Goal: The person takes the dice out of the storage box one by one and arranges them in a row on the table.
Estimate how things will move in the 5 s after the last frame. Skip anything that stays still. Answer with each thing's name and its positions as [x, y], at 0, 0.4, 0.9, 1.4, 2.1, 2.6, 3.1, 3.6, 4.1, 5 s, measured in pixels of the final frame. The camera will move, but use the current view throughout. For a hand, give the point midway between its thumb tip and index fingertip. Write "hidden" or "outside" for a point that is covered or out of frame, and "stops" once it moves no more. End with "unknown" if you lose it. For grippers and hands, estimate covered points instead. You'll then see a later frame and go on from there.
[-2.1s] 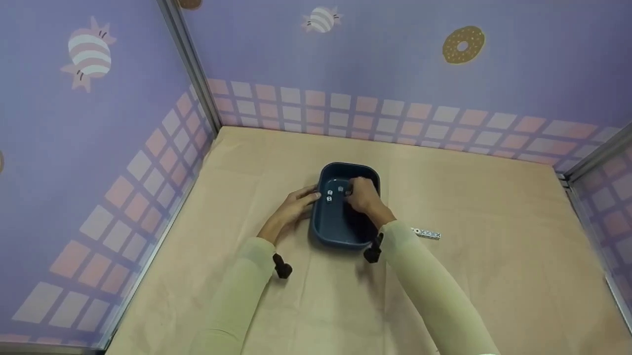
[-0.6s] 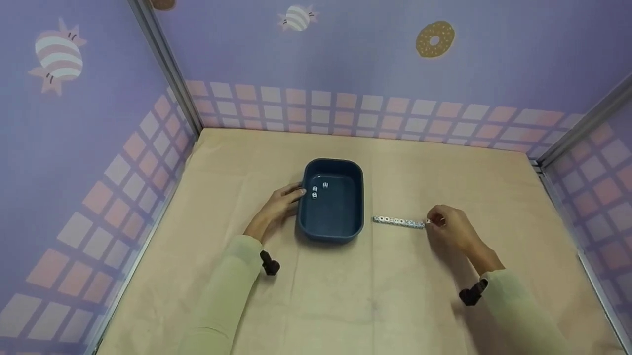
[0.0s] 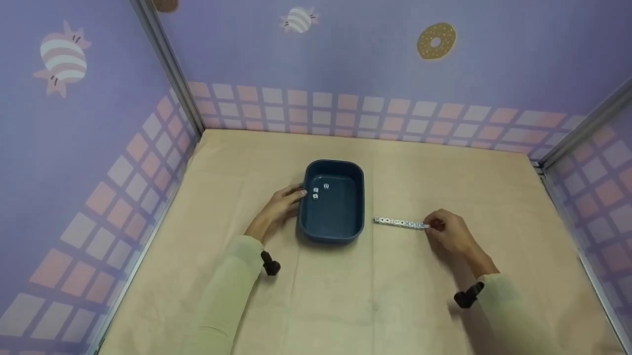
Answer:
right hand: [422, 223] [422, 223] [418, 224] [418, 222] [419, 219] [420, 218] [419, 207] [351, 178] [323, 168] [321, 184]

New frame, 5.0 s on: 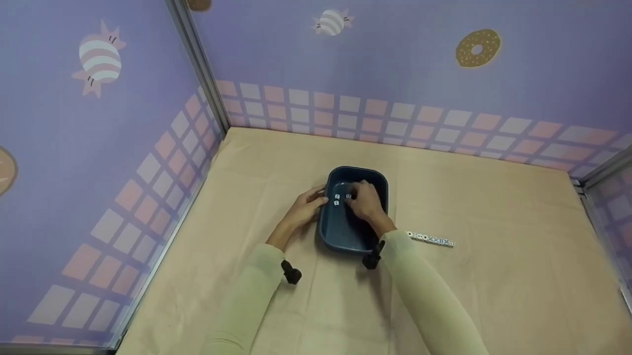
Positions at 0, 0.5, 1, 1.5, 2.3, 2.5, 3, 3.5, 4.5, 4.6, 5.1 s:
small white die: [349, 196] [356, 197] [431, 218] [458, 244] stops
right hand: [343, 191] [351, 194] [425, 215] [453, 240] [449, 240] [449, 240] [404, 213] [345, 189] [332, 201] stops

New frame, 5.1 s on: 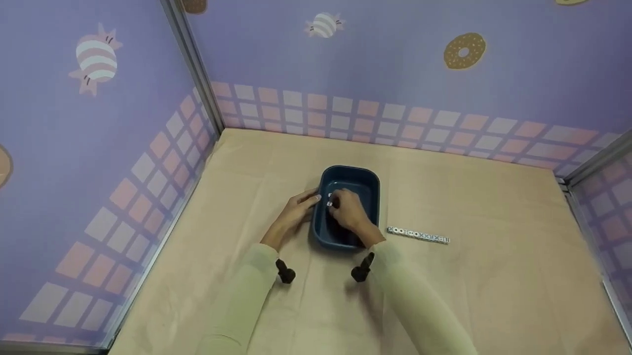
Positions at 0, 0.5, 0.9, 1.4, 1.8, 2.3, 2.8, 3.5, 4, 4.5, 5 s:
small white die: [330, 204] [400, 202] [450, 224] [454, 241] stops
small white die: [330, 196] [330, 196] [330, 196] [330, 196] [330, 196] [330, 196] [330, 196] [330, 196] [330, 199] [332, 198] [396, 202]
right hand: [327, 201] [395, 200] [445, 222] [451, 238] [448, 238] [444, 228] [378, 198] [330, 188] [327, 197] [328, 195] [391, 199]

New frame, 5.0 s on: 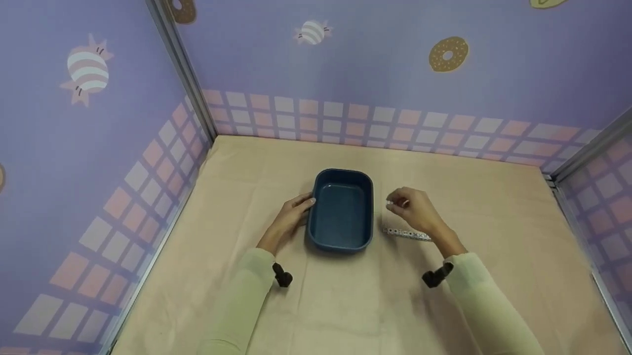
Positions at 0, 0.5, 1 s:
small white die: [389, 202] [450, 230] [452, 239]
right hand: [383, 200] [443, 227] [447, 237]

